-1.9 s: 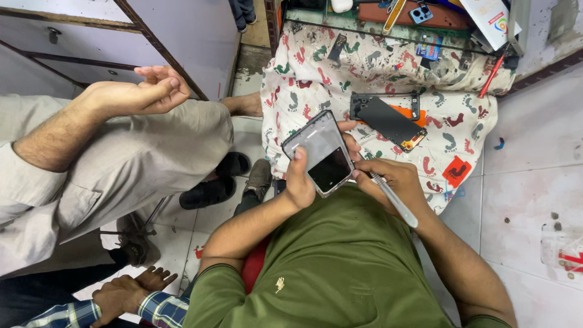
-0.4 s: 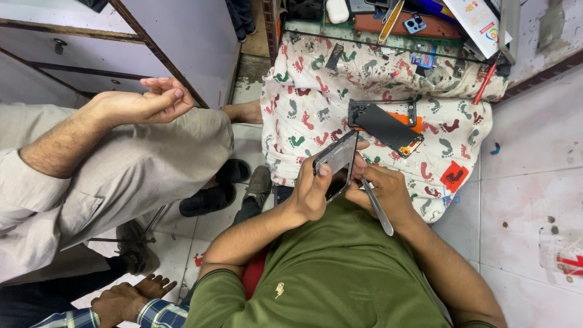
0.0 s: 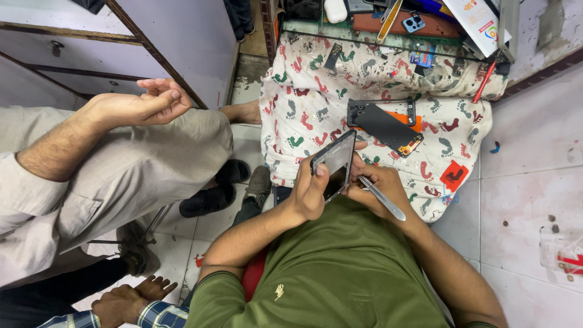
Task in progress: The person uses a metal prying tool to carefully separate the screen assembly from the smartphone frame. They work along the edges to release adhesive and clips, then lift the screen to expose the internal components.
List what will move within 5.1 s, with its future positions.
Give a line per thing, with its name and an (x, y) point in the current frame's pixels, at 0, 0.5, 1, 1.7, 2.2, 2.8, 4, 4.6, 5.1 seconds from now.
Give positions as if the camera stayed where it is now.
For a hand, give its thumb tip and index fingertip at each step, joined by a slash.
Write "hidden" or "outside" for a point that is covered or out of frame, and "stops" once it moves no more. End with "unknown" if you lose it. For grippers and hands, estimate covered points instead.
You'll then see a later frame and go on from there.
silver and black smartphone frame: (334, 165) (339, 164) (314, 155) (325, 171) (321, 198) (341, 211) (344, 197) (336, 223) (337, 222)
metal prying tool: (381, 197) (372, 202) (386, 216) (422, 238) (422, 234) (445, 223) (448, 206) (410, 252) (392, 240)
left hand: (320, 166)/(360, 146) (323, 166)/(361, 149) (270, 124)/(337, 114) (253, 121)/(352, 102) (260, 157)/(358, 132) (300, 204)/(366, 174) (322, 177)/(366, 167) (316, 193)/(350, 179) (317, 200)/(347, 180)
right hand: (346, 190)/(348, 184) (346, 193)/(352, 184) (350, 199)/(344, 189) (386, 210)/(371, 200) (394, 212)/(386, 192) (398, 195)/(412, 178) (401, 182)/(401, 165) (374, 222)/(373, 205) (362, 212)/(370, 201)

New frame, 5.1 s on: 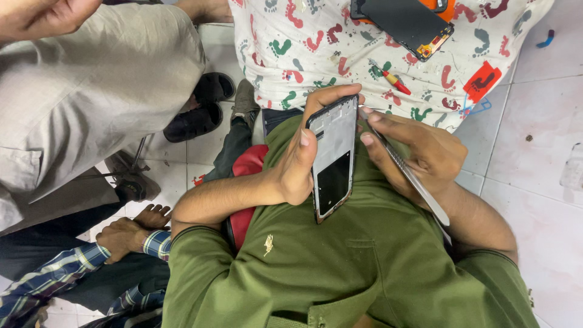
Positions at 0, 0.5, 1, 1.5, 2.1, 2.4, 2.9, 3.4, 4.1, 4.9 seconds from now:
silver and black smartphone frame: (332, 157) (330, 156) (332, 155) (338, 156) (340, 154) (342, 153) (340, 156) (341, 152) (342, 152) (324, 145)
metal prying tool: (405, 170) (397, 166) (384, 166) (389, 167) (390, 167) (400, 164) (402, 161) (408, 154) (423, 201) (489, 170)
left hand: (302, 131)/(348, 92) (296, 137)/(339, 93) (301, 138)/(341, 96) (309, 136)/(345, 96) (317, 125)/(347, 94) (321, 125)/(349, 94) (320, 123)/(346, 95) (322, 123)/(347, 91) (318, 123)/(343, 94) (279, 120)/(324, 81)
right hand: (367, 135)/(379, 120) (359, 129)/(365, 109) (358, 126)/(364, 106) (361, 125)/(366, 106) (365, 118)/(369, 106) (366, 121)/(371, 111) (367, 117)/(368, 109) (362, 118)/(366, 109) (372, 180)/(369, 173) (410, 159)/(403, 147)

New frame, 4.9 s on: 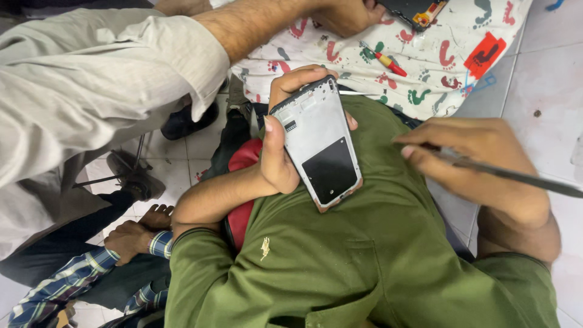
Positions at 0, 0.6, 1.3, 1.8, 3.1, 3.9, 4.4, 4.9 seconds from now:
silver and black smartphone frame: (318, 143) (302, 151) (301, 212) (325, 167) (336, 165) (341, 176) (338, 177) (330, 180)
metal prying tool: (492, 169) (421, 100) (355, 83) stops
left hand: (267, 119)/(317, 74) (204, 100)/(300, 58) (208, 202)/(323, 136) (273, 146)/(350, 114) (307, 104)/(380, 106) (334, 120)/(378, 113) (337, 131)/(368, 117) (331, 143)/(361, 109)
right hand: (413, 154)/(406, 140) (415, 112)/(430, 113) (409, 118)/(410, 96) (375, 130)/(385, 99) (364, 114)/(362, 96) (365, 124)/(374, 101) (369, 121)/(377, 100) (359, 113)/(361, 100)

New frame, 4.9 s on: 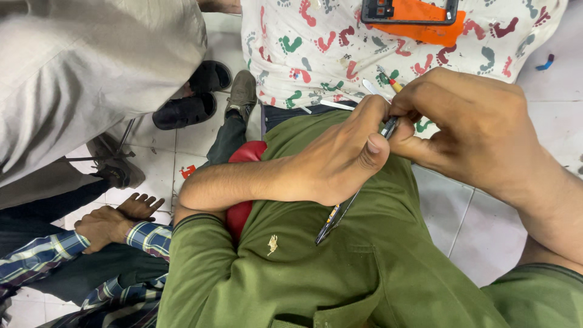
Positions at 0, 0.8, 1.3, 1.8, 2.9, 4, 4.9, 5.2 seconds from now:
silver and black smartphone frame: (357, 182) (349, 181) (351, 181) (351, 173) (348, 171) (348, 171) (349, 162) (338, 134)
left hand: (377, 144)/(387, 118) (369, 149)/(383, 115) (372, 146)/(378, 126) (353, 121)/(395, 113) (352, 112)/(394, 114) (350, 112)/(405, 125) (328, 98)/(404, 113) (288, 87)/(375, 60)
right hand: (393, 121)/(399, 108) (386, 125)/(393, 107) (384, 126)/(396, 109) (415, 111)/(426, 106) (386, 118)/(401, 116) (403, 120)/(406, 121) (386, 163)/(395, 129) (374, 165)/(387, 110)

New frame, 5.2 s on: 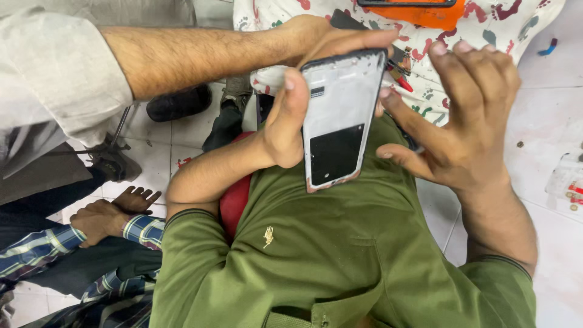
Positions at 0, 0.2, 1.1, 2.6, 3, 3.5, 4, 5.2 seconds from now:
silver and black smartphone frame: (341, 121) (331, 95) (301, 75) (342, 78) (343, 116) (347, 125) (347, 122) (360, 125)
left hand: (290, 70)/(380, 43) (267, 75)/(345, 19) (216, 41)/(298, 9) (212, 22)/outside (279, 17)/(352, 14) (297, 17)/(370, 26) (297, 12)/(367, 22) outside/(403, 35)
right hand: (376, 153)/(390, 96) (368, 169)/(386, 102) (347, 157)/(355, 100) (405, 77)/(407, 62) (373, 117)/(375, 121) (361, 99)/(370, 107) (358, 96)/(392, 90) (344, 92)/(384, 13)

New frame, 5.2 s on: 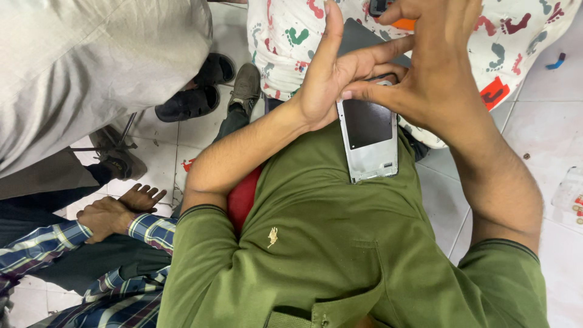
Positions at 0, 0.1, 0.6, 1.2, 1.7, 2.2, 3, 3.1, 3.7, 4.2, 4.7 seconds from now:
silver and black smartphone frame: (369, 129) (371, 129) (372, 130) (366, 127) (357, 114) (359, 112) (355, 114) (354, 115) (355, 115) (362, 116) (365, 121)
metal prying tool: hidden hidden hidden hidden (416, 114) (399, 115) (456, 126) (451, 129) (440, 161) (443, 162) (439, 130)
left hand: (321, 6)/(414, 43) (322, 4)/(415, 48) (332, 3)/(425, 50) (332, 10)/(418, 51) outside/(387, 34) outside/(387, 35) outside/(387, 41) (325, 1)/(388, 45) (335, 7)/(389, 42) (349, 13)/(398, 40) (361, 26)/(395, 51)
right hand: (354, 97)/(397, 21) (369, 90)/(427, 2) (378, 88)/outside (353, 172)/(373, 110) (418, 107)/(426, 94) (416, 137)/(417, 127) (409, 135)/(431, 123) (400, 135)/(426, 122) (390, 143)/(403, 144) (390, 146)/(408, 149) (387, 99)/(410, 114)

